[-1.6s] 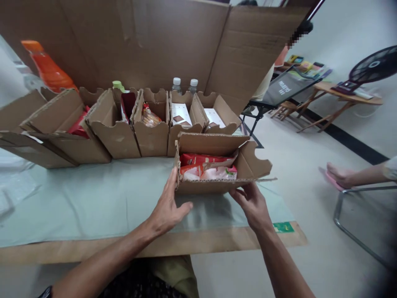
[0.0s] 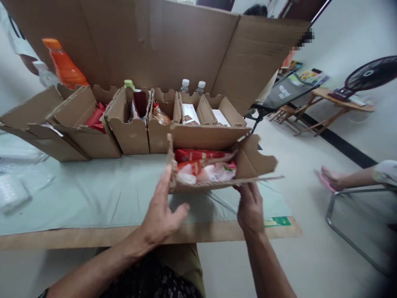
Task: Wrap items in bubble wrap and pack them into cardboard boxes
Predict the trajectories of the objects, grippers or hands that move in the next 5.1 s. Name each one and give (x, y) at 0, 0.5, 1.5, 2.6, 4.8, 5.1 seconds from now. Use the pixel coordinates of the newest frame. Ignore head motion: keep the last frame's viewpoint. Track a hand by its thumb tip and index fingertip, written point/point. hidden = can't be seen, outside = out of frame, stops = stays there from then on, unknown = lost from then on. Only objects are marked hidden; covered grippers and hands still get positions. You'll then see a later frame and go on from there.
cardboard box with snack packets: (214, 161) (232, 145) (253, 126) (239, 125) stops
cardboard box with white carton: (225, 113) (225, 113) (225, 113) (236, 142) (194, 151) (194, 151)
bubble wrap strip: (16, 190) hidden hidden hidden (22, 201) (68, 218)
left hand: (185, 202)/(174, 168) (239, 230)/(245, 196) (198, 205)/(211, 198) (190, 177)/(185, 164) (28, 204)/(32, 200) (80, 215)/(87, 208)

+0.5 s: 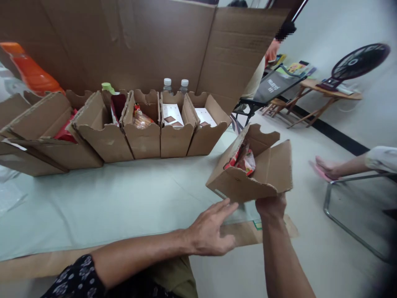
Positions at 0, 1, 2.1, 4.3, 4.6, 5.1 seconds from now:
cardboard box with snack packets: (215, 146) (239, 124) (221, 124) stops
cardboard box with white carton: (207, 124) (207, 124) (211, 149) (174, 155) stops
bubble wrap strip: hidden hidden hidden outside outside (127, 220)
left hand: (227, 238)/(233, 199) (186, 212)/(199, 203) (175, 183)/(170, 169) outside (32, 243)/(47, 232) (45, 229)/(48, 215)

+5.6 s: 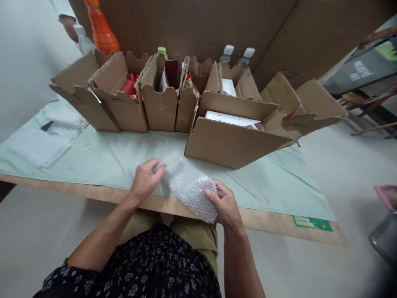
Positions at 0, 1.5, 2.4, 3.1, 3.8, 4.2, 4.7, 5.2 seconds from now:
bubble wrap strip: (188, 187) (189, 184) (146, 180) (151, 162) (150, 162) (147, 164) (148, 172) (148, 178)
left hand: (163, 166)/(163, 168) (161, 174)/(164, 163) (128, 199)/(140, 189) (134, 185)/(132, 193) (132, 193)/(138, 182) (137, 184)/(141, 178) (137, 190)/(142, 184) (139, 189)/(142, 179)
right hand: (207, 189)/(204, 186) (236, 186)/(239, 175) (161, 140)/(150, 127) (160, 183)/(160, 171) (156, 188)/(149, 188) (159, 190)/(154, 185) (155, 186)/(149, 182) (156, 187)/(151, 181)

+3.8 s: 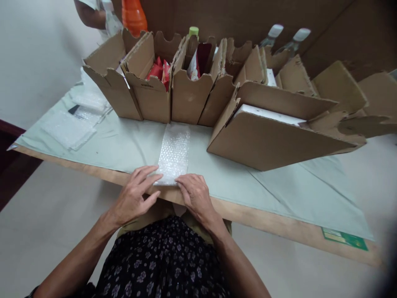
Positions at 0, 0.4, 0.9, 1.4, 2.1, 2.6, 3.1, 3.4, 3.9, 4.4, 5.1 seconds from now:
cardboard box with white carton: (273, 131) (273, 131) (273, 131) (273, 131) (273, 131) (273, 131) (278, 134) (274, 136) (271, 138) (269, 137) (269, 133)
bubble wrap strip: (173, 156) (170, 158) (171, 165) (171, 171) (173, 174) (196, 196) (295, 91) (268, 100) (247, 109) (238, 116) (240, 112)
left hand: (156, 185)/(162, 175) (160, 176)/(163, 170) (161, 183)/(165, 177) (163, 182)/(166, 172) (169, 180)/(169, 170) (194, 202)/(200, 189) (235, 148)/(227, 117) (228, 155)/(223, 125) (220, 152)/(223, 126) (219, 151)/(223, 127) (239, 147)/(229, 118)
right hand: (179, 182)/(171, 182) (183, 185)/(178, 179) (178, 181)/(173, 176) (179, 181)/(174, 175) (181, 179)/(176, 173) (208, 198)/(204, 189) (329, 74)/(315, 90) (279, 90)/(290, 93) (246, 102)/(245, 107) (242, 102)/(241, 106) (309, 158)/(310, 145)

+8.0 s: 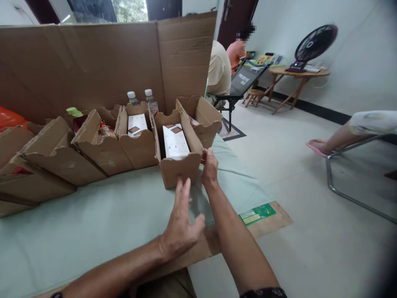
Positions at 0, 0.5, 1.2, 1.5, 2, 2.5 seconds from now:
cardboard box with white carton: (177, 149) (170, 129) stops
cardboard box with white carton: (138, 137) (138, 137) (133, 141) (159, 206) (132, 195) (109, 170)
left hand: (200, 216)/(189, 180) (185, 202)/(187, 179) (91, 240)/(97, 230) (93, 240)/(90, 217) (103, 228)/(105, 211) (91, 200)/(91, 189)
right hand: (212, 147)/(197, 148) (205, 149)/(199, 150) (142, 152)/(140, 150) (208, 245)/(199, 225) (169, 224)/(177, 205) (145, 202)/(150, 188)

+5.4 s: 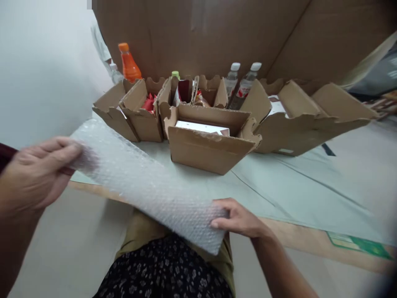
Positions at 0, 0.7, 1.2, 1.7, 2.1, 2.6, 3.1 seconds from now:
bubble wrap strip: (149, 184) (201, 186) (201, 186) (194, 187) (192, 188) (173, 194) (161, 183)
left hand: (96, 149)/(98, 152) (176, 159)/(173, 143) (175, 171)/(177, 154) (182, 192)/(187, 182) (151, 179)/(147, 174) (146, 152)/(148, 148) (148, 218)/(157, 193)
right hand: (211, 222)/(210, 220) (225, 160)/(226, 157) (232, 168)/(233, 159) (250, 200)/(245, 191) (237, 186)/(236, 184) (199, 224)/(197, 201) (176, 202)/(167, 200)

